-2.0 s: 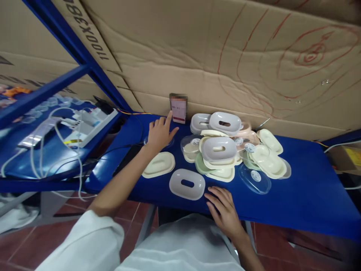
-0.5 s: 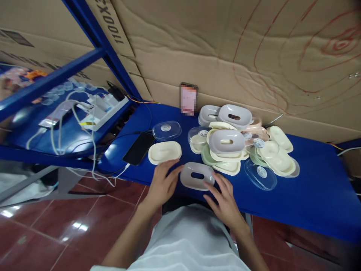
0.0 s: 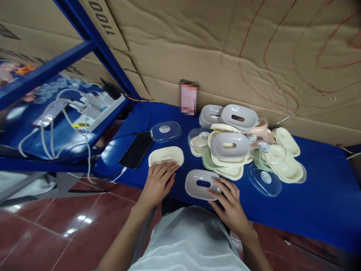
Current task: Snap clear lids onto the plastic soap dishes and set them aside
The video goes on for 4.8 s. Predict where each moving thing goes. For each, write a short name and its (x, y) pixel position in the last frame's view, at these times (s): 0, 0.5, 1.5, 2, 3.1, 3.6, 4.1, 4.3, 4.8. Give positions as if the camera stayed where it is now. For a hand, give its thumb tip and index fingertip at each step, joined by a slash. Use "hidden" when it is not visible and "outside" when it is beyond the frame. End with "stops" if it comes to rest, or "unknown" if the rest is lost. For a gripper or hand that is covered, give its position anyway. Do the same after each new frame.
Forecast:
gray slotted soap dish: (203, 184) (205, 184) (188, 176) (188, 177) (189, 178) (192, 184) (351, 194) (327, 185) (327, 185)
cream soap dish tray: (166, 157) (176, 176) hidden hidden hidden hidden hidden hidden hidden
clear lid with sticker: (165, 132) (165, 132) (165, 132) (168, 133) (189, 176) (192, 181) (356, 192) (329, 183) (329, 183)
gray slotted soap dish: (230, 145) (230, 145) (230, 145) (230, 145) (230, 145) (230, 145) (230, 145) (230, 145) (207, 150)
left hand: (173, 174)/(181, 166) (171, 188)/(178, 183) (166, 162)/(171, 154) (168, 145)/(168, 130) (181, 191)/(187, 176) (183, 196)/(189, 177) (199, 176)/(202, 159) (214, 169)/(218, 153) (193, 168)/(195, 159)
right hand: (211, 200)/(208, 193) (212, 201)/(209, 191) (195, 193)/(186, 185) (196, 195)/(194, 178) (197, 197)/(193, 183) (197, 197)/(195, 180) (328, 201)/outside (313, 187)/(341, 187) (247, 181)/(246, 169)

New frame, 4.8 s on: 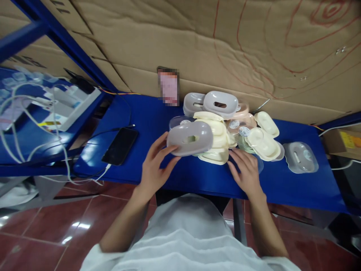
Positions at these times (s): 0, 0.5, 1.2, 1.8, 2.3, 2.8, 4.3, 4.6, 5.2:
gray slotted soap dish: (190, 139) (160, 158) (181, 174) (187, 176) (184, 174) (179, 176) (187, 178) (243, 167) (293, 128)
cream soap dish tray: (214, 156) (206, 166) (191, 187) hidden hidden hidden hidden hidden hidden
clear lid with sticker: (179, 123) (179, 123) (179, 123) (179, 123) (173, 128) (174, 176) (186, 177) (246, 167) (295, 125)
left hand: (177, 157)/(178, 147) (149, 177)/(148, 169) (165, 189)/(168, 180) (175, 189)/(178, 181) (175, 140)/(172, 123) (166, 191)/(169, 173) (179, 193)/(182, 181) (181, 184)/(179, 166) (182, 170)/(185, 157)
right hand: (231, 164)/(229, 152) (215, 181)/(212, 177) (197, 194)/(199, 180) (197, 191)/(191, 181) (193, 191)/(187, 180) (195, 192)/(198, 174) (199, 192)/(191, 178) (245, 183)/(263, 173) (287, 131)/(306, 128)

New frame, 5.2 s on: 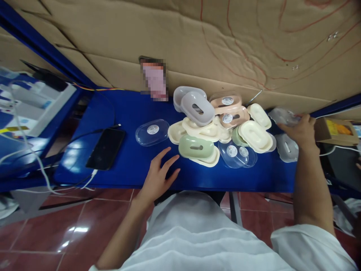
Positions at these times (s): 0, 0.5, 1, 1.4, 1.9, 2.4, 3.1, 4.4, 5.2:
green slotted soap dish: (196, 148) (192, 148) (183, 163) (199, 160) (199, 164) (192, 175) (195, 172) (284, 167) (284, 167)
cream soap dish tray: (209, 160) (209, 160) (201, 164) (199, 171) hidden hidden hidden hidden hidden
clear lid with sticker: (232, 154) (232, 154) (232, 154) (232, 154) (232, 154) (222, 154) (195, 171) (287, 166) (287, 166)
gray slotted soap dish: (197, 108) (197, 108) (197, 108) (197, 108) (197, 108) (197, 108) (197, 108) (197, 108) (184, 154)
cream soap dish tray: (199, 128) (199, 128) (199, 128) (199, 128) (199, 128) (199, 128) (199, 128) (180, 162) (168, 162)
left hand: (176, 169)/(178, 156) (179, 160)/(184, 155) (169, 177)/(172, 174) (186, 172)/(189, 167) (187, 176)/(189, 174) (181, 188)/(183, 183) (185, 186)/(188, 177) (175, 180)/(178, 177) (170, 173)/(171, 163)
right hand: (278, 122)/(295, 118) (234, 167)/(234, 159) (201, 183)/(199, 171) (207, 176)/(202, 166) (208, 179)/(203, 170) (221, 170)/(225, 157) (202, 186)/(194, 180) (228, 168)/(227, 157) (196, 167)/(189, 161)

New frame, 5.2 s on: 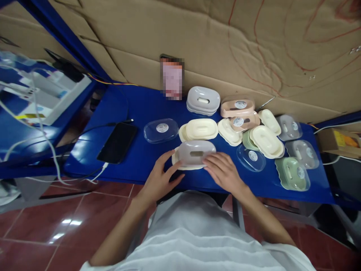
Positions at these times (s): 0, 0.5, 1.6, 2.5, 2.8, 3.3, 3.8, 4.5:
gray slotted soap dish: (196, 154) (186, 156) (194, 162) (196, 166) (196, 166) (196, 166) (186, 160) (159, 129)
clear lid with sticker: (161, 130) (161, 130) (194, 160) (196, 163) (196, 164) (197, 164) (186, 159) (160, 126)
left hand: (180, 171)/(184, 161) (178, 170)/(181, 158) (186, 175)/(192, 165) (188, 178)/(196, 170) (189, 178)/(196, 169) (189, 178)/(194, 170) (178, 171)/(183, 162) (195, 146)/(201, 136)
right hand: (208, 167)/(201, 161) (197, 169)/(189, 165) (203, 176)/(204, 159) (206, 180)/(204, 168) (205, 180)/(204, 164) (206, 180)/(207, 166) (205, 177)/(208, 161) (238, 167)/(241, 154)

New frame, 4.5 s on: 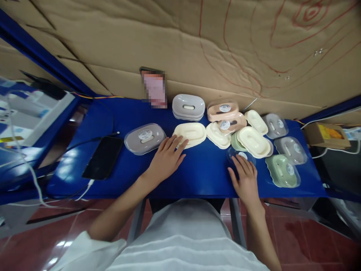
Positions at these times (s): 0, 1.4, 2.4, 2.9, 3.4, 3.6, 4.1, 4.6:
green slotted soap dish: (236, 142) (251, 143) (185, 172) (192, 176) (197, 174) (193, 176) (144, 164) (144, 164)
cream soap dish tray: (190, 133) (192, 170) hidden hidden hidden hidden hidden hidden
clear lid with sticker: (241, 157) (241, 157) (241, 157) (229, 170) (196, 174) (193, 176) (143, 162) (143, 162)
cream soap dish tray: (254, 142) (254, 142) (254, 142) (254, 142) (254, 142) (254, 142) (195, 167) (196, 175)
gray slotted soap dish: (270, 149) (270, 149) (270, 149) (270, 149) (270, 149) (270, 149) (270, 149) (258, 147)
left hand: (183, 154)/(188, 143) (182, 186)/(188, 183) (174, 188)/(177, 182) (181, 191)/(183, 178) (191, 189)/(189, 169) (184, 190)/(182, 172) (163, 186)/(165, 176) (185, 188)/(190, 184)
right hand: (229, 170)/(230, 157) (250, 155)/(247, 147) (189, 189)/(178, 184) (230, 179)/(233, 164) (198, 188)/(194, 177) (205, 185)/(201, 172) (210, 169)/(205, 158) (248, 157)/(251, 147)

